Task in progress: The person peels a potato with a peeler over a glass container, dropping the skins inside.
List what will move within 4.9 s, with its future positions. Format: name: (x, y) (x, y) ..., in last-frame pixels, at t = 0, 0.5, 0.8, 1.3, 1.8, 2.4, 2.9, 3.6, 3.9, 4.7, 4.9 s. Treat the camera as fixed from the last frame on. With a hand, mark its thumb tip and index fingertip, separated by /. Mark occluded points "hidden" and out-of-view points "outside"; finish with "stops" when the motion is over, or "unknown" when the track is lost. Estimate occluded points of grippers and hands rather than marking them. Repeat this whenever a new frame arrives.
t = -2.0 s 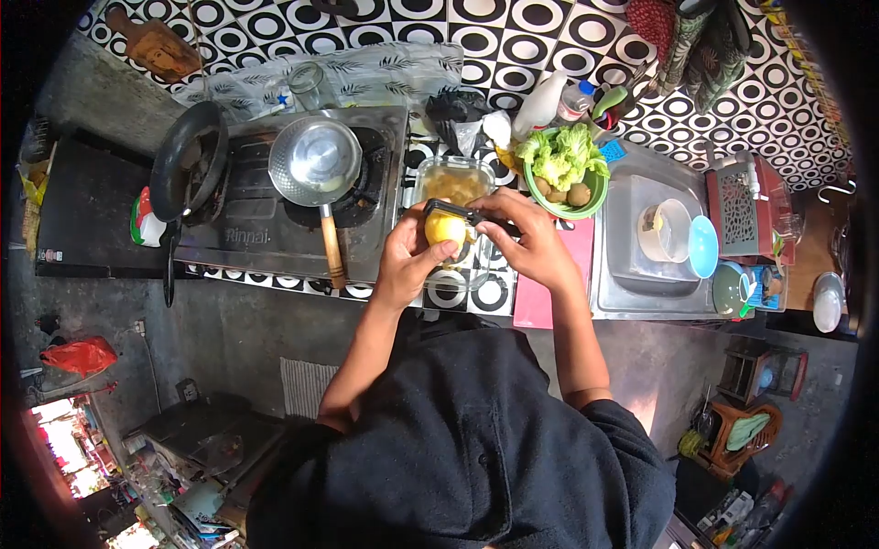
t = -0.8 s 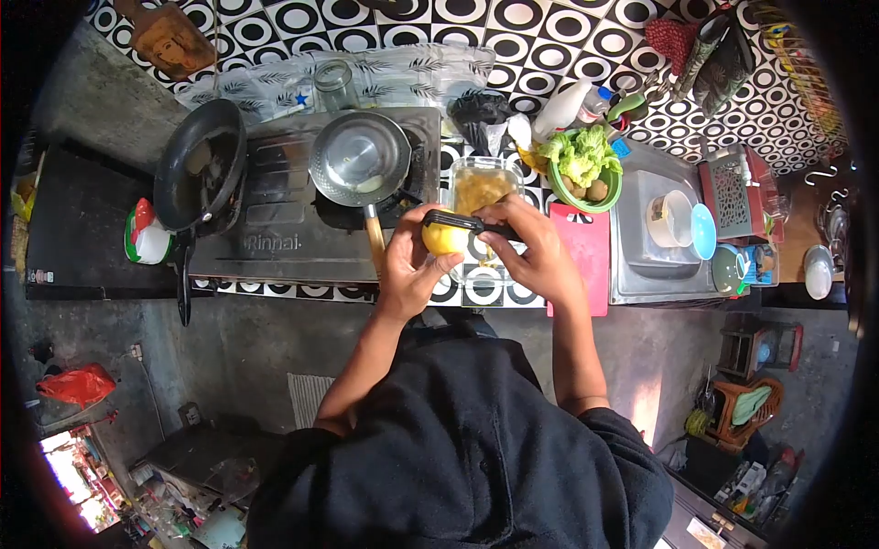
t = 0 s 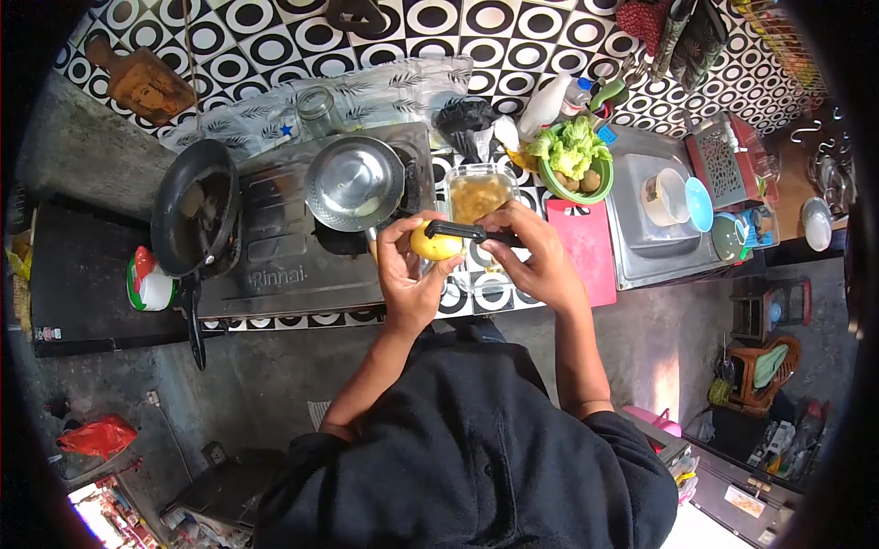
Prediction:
yellow peeled potato: (435, 242) (482, 231) (509, 230) (540, 228) (555, 237) (542, 246) (462, 258) (407, 279) (400, 277) (412, 269) (427, 261)
black vegetable peeler: (466, 231) (510, 220) (530, 217) (551, 212) (563, 216) (547, 216) (478, 196) (471, 195) (471, 196) (472, 192) (475, 182)
left hand: (463, 258)/(418, 219) (506, 249)/(464, 209) (531, 246)/(490, 205) (558, 245)/(522, 206) (566, 250)/(538, 211) (537, 257)/(533, 222) (480, 274)/(450, 238) (419, 292)/(404, 261) (410, 289)/(400, 259) (423, 281)/(409, 251) (440, 275)/(421, 242)
right hand: (484, 246)/(488, 225) (528, 234)/(532, 214) (548, 229)/(551, 209) (570, 223)/(570, 204) (581, 224)/(580, 206) (564, 225)/(561, 207) (492, 208)/(493, 197) (481, 202)/(480, 201) (478, 204)/(478, 200) (483, 199)/(482, 194) (487, 193)/(486, 185)

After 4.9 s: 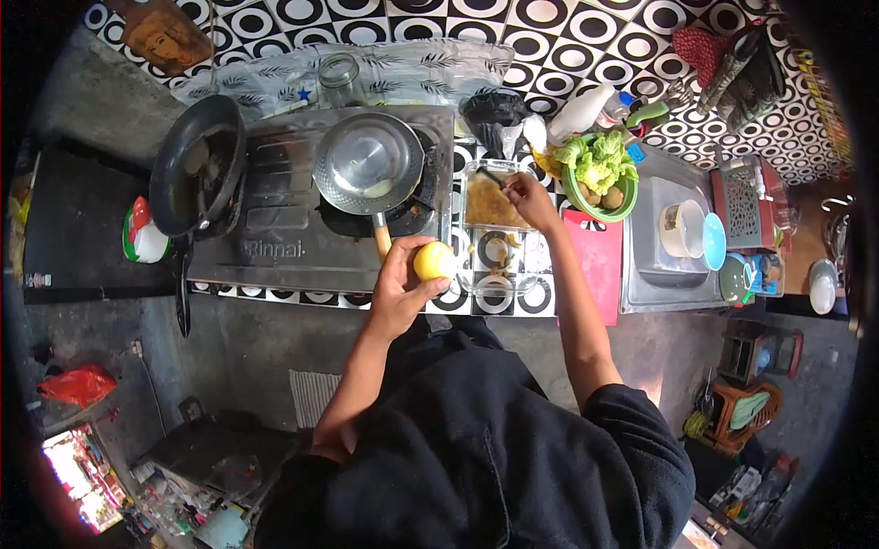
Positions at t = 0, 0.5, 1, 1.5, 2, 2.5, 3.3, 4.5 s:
yellow peeled potato: (435, 262) (511, 242) (557, 235) (581, 243) (588, 250) (584, 256) (517, 249) (459, 243)
black vegetable peeler: (496, 180) (527, 221) (574, 219) (596, 227) (602, 234) (601, 237) (533, 227) (486, 227)
left hand: (447, 280)/(432, 241) (519, 253)/(507, 214) (568, 244)/(547, 204) (594, 254)/(573, 210) (597, 264)/(581, 221) (594, 267)/(577, 225) (525, 261)/(515, 220) (464, 257)/(457, 215)
right hand: (506, 193)/(506, 185) (546, 229)/(538, 212) (592, 231)/(589, 213) (609, 240)/(612, 225) (616, 245)/(619, 230) (614, 247)/(619, 231) (556, 243)/(557, 220) (506, 245)/(508, 224)

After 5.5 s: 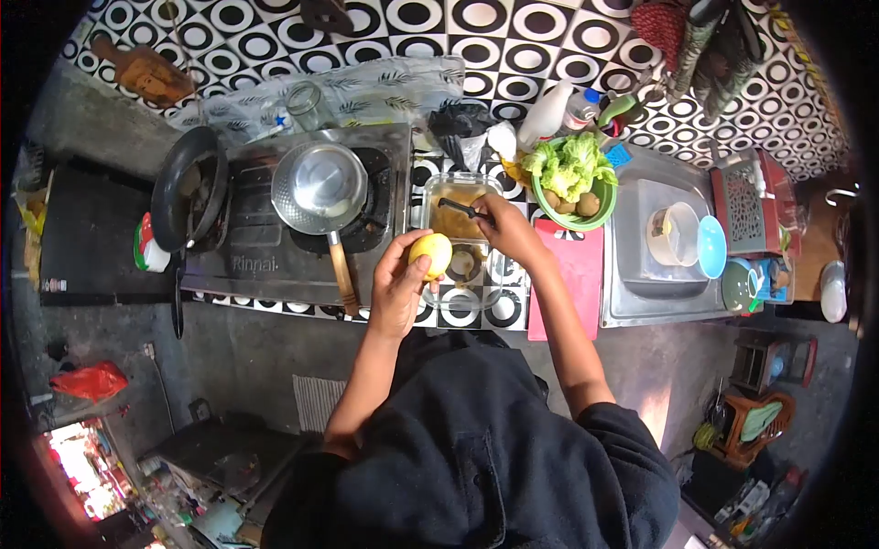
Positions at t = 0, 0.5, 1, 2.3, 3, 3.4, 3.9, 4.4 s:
yellow peeled potato: (430, 255) (396, 280) (374, 275) (337, 253) (426, 258) (479, 263) (511, 269) (451, 270)
black vegetable peeler: (463, 209) (453, 214) (453, 209) (455, 196) (474, 203) (495, 244) (524, 252) (478, 212)
left hand: (424, 256)/(430, 233) (391, 281)/(389, 259) (370, 276)/(370, 253) (337, 262)/(339, 231) (437, 279)/(431, 238) (484, 279)/(471, 245) (517, 280)/(503, 243) (458, 279)/(441, 251)
right hand: (477, 221)/(478, 206) (466, 222)/(465, 207) (468, 215)/(469, 210) (468, 209)/(469, 200) (485, 224)/(485, 207) (513, 268)/(505, 246) (541, 274)/(538, 254) (486, 221)/(488, 210)

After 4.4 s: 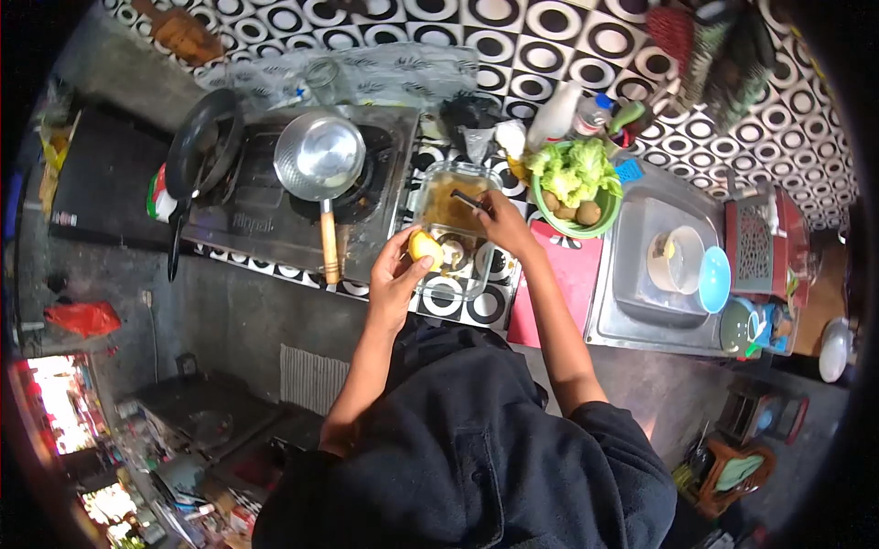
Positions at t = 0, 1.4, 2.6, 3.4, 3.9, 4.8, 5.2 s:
yellow peeled potato: (426, 250) (324, 252) (313, 246) (326, 244) (350, 247) (397, 275) (405, 280)
black vegetable peeler: (471, 202) (453, 198) stops
left hand: (430, 259)/(420, 230) (321, 261)/(329, 233) (310, 252)/(318, 227) (323, 250)/(331, 226) (350, 254)/(352, 227) (404, 284)/(394, 256) (412, 287)/(400, 258)
right hand: (478, 211)/(482, 201) (456, 208)/(460, 199) (475, 204)/(469, 198) (465, 204)/(464, 193) (462, 205)/(463, 194) (471, 207)/(468, 186) (477, 204)/(470, 187)

